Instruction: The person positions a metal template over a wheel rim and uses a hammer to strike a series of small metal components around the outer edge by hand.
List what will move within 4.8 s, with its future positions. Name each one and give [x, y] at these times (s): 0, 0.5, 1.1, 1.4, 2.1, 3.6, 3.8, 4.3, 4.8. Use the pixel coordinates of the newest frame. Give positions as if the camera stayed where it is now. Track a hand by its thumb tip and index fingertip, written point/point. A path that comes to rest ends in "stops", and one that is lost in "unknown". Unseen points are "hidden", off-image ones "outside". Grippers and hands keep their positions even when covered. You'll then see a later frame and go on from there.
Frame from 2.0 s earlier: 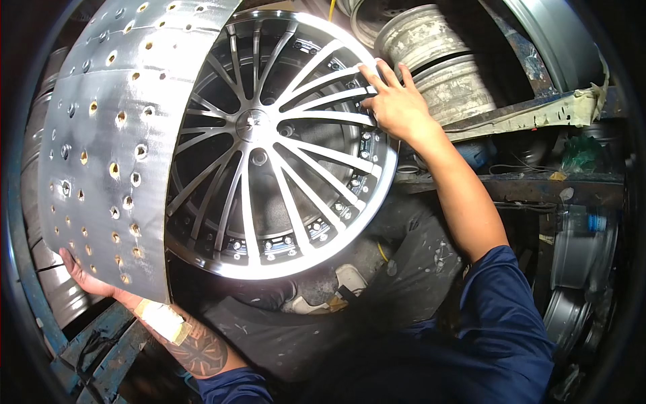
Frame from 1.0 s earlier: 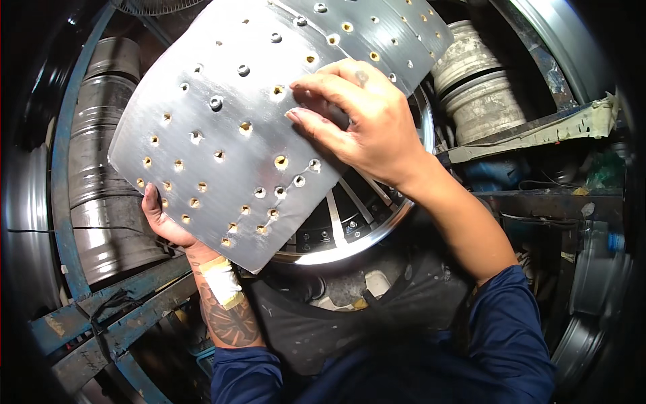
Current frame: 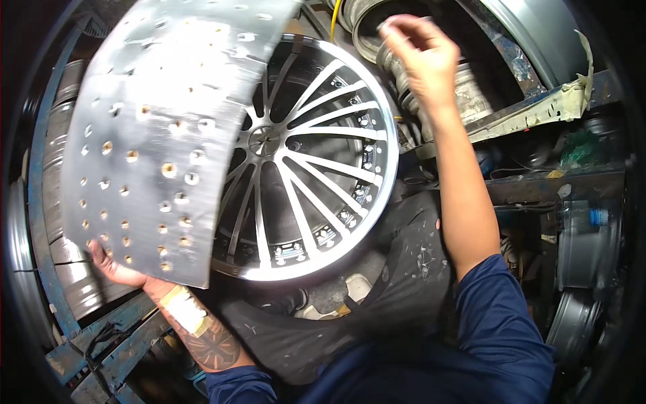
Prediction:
perforated silver sheet: [167, 131] [145, 128] [150, 135] [152, 136] [151, 136] [253, 118] [254, 123] [229, 127] [224, 134]
small chrome rivet: [384, 28] [360, 93] [357, 97] [358, 94] [358, 97] hidden hidden hidden hidden
small chrome rivet: [181, 8] [152, 11] hidden hidden hidden hidden hidden [335, 30] [331, 40]
small chrome rivet: [160, 33] [131, 38] [138, 38] [140, 36] [139, 37] [312, 50] [313, 57] [290, 55] [280, 66]
small chrome rivet: [146, 54] [120, 59] [125, 59] [127, 57] [126, 58] [288, 64] [290, 71] [264, 73] [251, 84]
small chrome rivet: [129, 84] [106, 85] [111, 85] [112, 83] [111, 84] [257, 85] [259, 91] [231, 95] [218, 107]
small chrome rivet: [113, 111] [96, 124] [100, 125] [101, 123] [100, 123] [220, 120] [222, 125] [193, 134] [181, 143]
left hand: [93, 245]/[92, 213] [88, 249]/[87, 224] [88, 252]/[86, 227] [88, 255]/[86, 227] [86, 257]/[86, 228] [115, 226]/[124, 184] [114, 227]/[123, 188] [104, 241]/[106, 227] [97, 234]/[100, 210]
right hand: [382, 26]/[386, 18] [365, 93]/[360, 86] [360, 101]/[357, 94] [366, 97]/[359, 95] [367, 99]/[362, 95] [355, 33]/[365, 18] [351, 40]/[357, 32] [340, 38]/[345, 33] [336, 51]/[341, 33]

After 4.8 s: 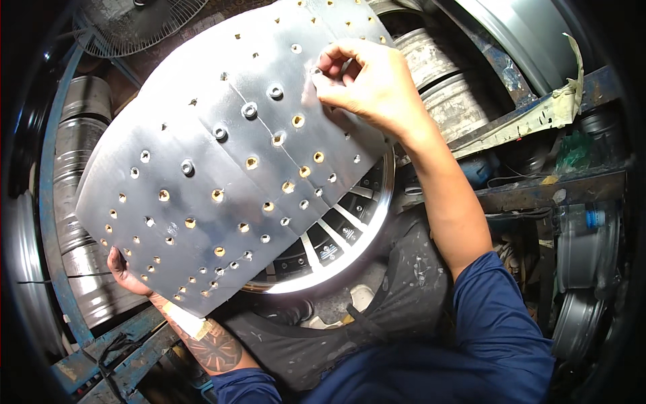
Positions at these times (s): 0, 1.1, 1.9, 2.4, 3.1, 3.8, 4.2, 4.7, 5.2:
perforated silver sheet: [227, 160] [151, 141] [138, 146] [129, 149] [166, 144] [256, 151] [262, 151] [181, 116] [174, 118]
small chrome rivet: [317, 73] [346, 95] [348, 101] [349, 99] hidden hidden hidden hidden hidden
small chrome rivet: [276, 93] [136, 70] hidden hidden [164, 75] [300, 98] [309, 99] [387, 33] [325, 83]
small chrome rivet: [249, 111] [126, 91] hidden hidden [153, 94] [277, 118] [284, 121] hidden hidden
small chrome rivet: [220, 134] [115, 116] hidden hidden [141, 118] [251, 137] [258, 137] hidden hidden
small chrome rivet: [188, 169] [107, 153] hidden hidden [130, 151] [218, 164] [227, 163] hidden hidden
right hand: [322, 84]/[326, 64] [348, 97]/[347, 89] [353, 107]/[349, 100] [356, 101]/[352, 98] [359, 75]/[351, 69] [310, 101]/[311, 86] [319, 98]/[319, 86] [393, 33]/[389, 29] [327, 90]/[326, 84]

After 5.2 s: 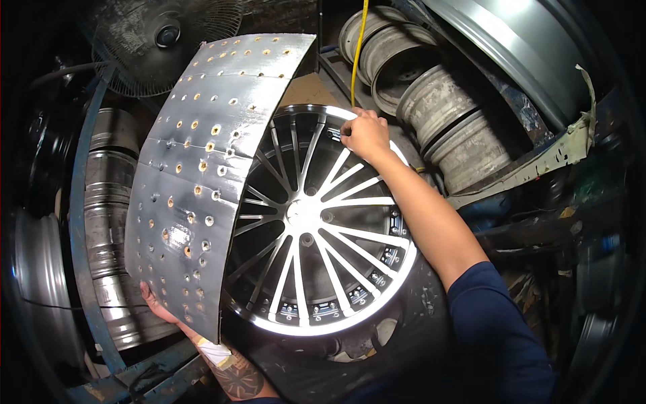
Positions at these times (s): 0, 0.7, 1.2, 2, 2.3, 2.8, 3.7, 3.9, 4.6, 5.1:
perforated silver sheet: [198, 172] [199, 179] [197, 184] [221, 191] [237, 193] [263, 196] [189, 176] [182, 178] [182, 190] [198, 198]
small chrome rivet: hidden [170, 142] [160, 162] [180, 157] [228, 132] [266, 159] [356, 91] [337, 121] [332, 129] [330, 129]
small chrome rivet: hidden [161, 165] [154, 195] [168, 188] [214, 151] [254, 168] hidden hidden [145, 162] [173, 163]
small chrome rivet: hidden [153, 196] hidden hidden [196, 183] [228, 198] [147, 190] [141, 191] [138, 197] [162, 197]
left hand: [142, 282]/[148, 256] [141, 286]/[147, 265] [138, 289]/[143, 264] [139, 283]/[145, 260] [150, 278]/[155, 253] [155, 278]/[161, 253] [136, 282]/[140, 260] [133, 284]/[139, 260] [133, 290]/[136, 267] unknown
right hand: [346, 138]/[344, 132] [345, 140]/[353, 130] [350, 136]/[353, 129] [404, 77]/[392, 71] [310, 136]/[301, 122] [273, 165]/[274, 148] [358, 90]/[361, 87] [339, 125]/[338, 117] [336, 132]/[332, 124] [334, 134]/[331, 126]

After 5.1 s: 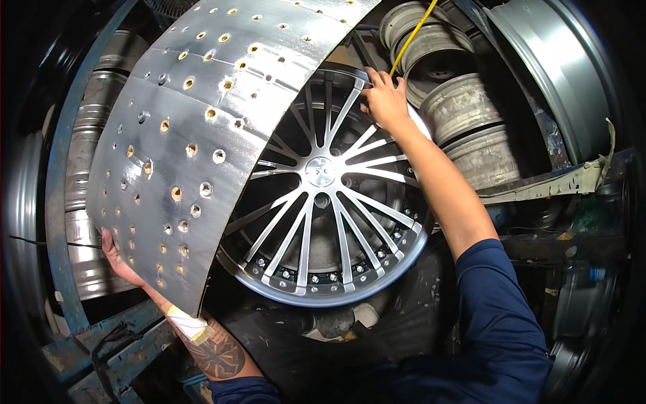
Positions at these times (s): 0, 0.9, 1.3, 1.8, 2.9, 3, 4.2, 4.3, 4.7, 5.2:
perforated silver sheet: [214, 130] [259, 155] [274, 168] [228, 117] [206, 126] [211, 122] [214, 140] [223, 143] [278, 171] [274, 177]
small chrome rivet: [197, 84] [280, 105] [309, 128] [493, 62] hidden hidden hidden hidden hidden hidden
small chrome rivet: [172, 121] [243, 132] [271, 150] [151, 114] [140, 115] [142, 115] [166, 107] [175, 110] [262, 163] [339, 109]
right hand: [366, 105]/[365, 96] [304, 116]/[307, 90] [316, 131]/[321, 115] [497, 62]/[494, 62] [345, 89]/[349, 81] [344, 90]/[349, 82] [374, 80]/[375, 69] [417, 67]/[416, 60] [284, 163]/[287, 135] [364, 118]/[367, 90]

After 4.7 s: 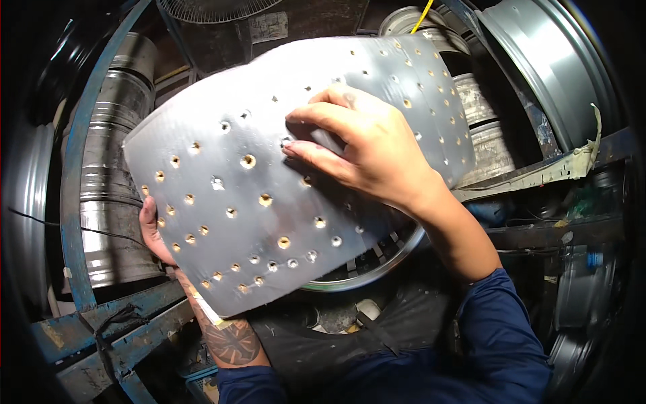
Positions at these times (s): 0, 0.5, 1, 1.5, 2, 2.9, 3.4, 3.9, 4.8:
perforated silver sheet: [293, 162] [289, 167] [207, 114] [207, 127] [226, 128] [241, 139] [260, 150] [272, 149] [219, 120]
small chrome rivet: [286, 144] [350, 100] hidden hidden hidden hidden hidden hidden hidden
left hand: [149, 197]/[181, 159] [161, 187]/[193, 155] [123, 201]/[139, 180] [115, 207]/[133, 179] [113, 211]/[129, 181] [123, 205]/[136, 179] [162, 177]/[177, 160] [148, 195]/[156, 177] [123, 220]/[138, 188]
right hand: [304, 145]/[307, 122] [370, 107]/[372, 85] [390, 61]/[392, 56] [330, 84]/[330, 78] [329, 84]/[325, 77] [335, 91]/[332, 80] [359, 102]/[357, 90] [343, 96]/[342, 82] [416, 137]/[415, 121]

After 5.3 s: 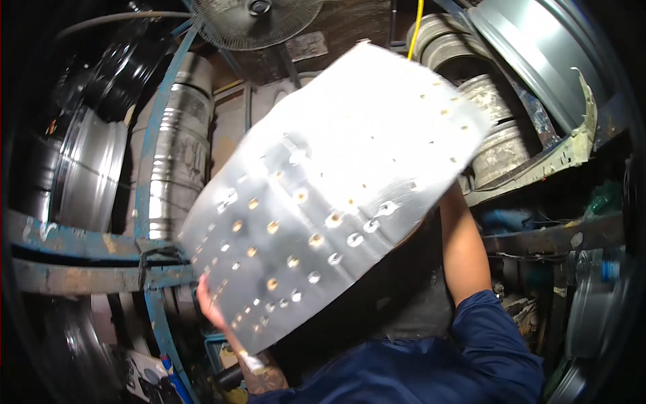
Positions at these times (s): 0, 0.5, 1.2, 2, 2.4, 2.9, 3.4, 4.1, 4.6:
perforated silver sheet: [328, 187] [242, 151] [202, 141] [223, 171] [228, 172] [227, 157] [225, 158] [232, 160] [232, 160]
small chrome rivet: hidden [411, 132] [387, 142] [388, 144] [387, 148] [394, 138] hidden hidden hidden
left hand: [204, 274]/[219, 255] [217, 256]/[228, 245] [169, 179]/[172, 172] [210, 203]/[211, 208] [247, 208]/[238, 206] [212, 199]/[212, 202] [219, 178]/[228, 185] [231, 177]/[247, 175] [246, 183]/[243, 176]
right hand: [417, 133]/[419, 119] [415, 130]/[412, 126] [394, 140]/[391, 133] [392, 147]/[391, 143] [393, 149]/[392, 146] [400, 142]/[397, 136] [423, 126]/[439, 111] [417, 133]/[415, 134] [424, 141]/[431, 129]

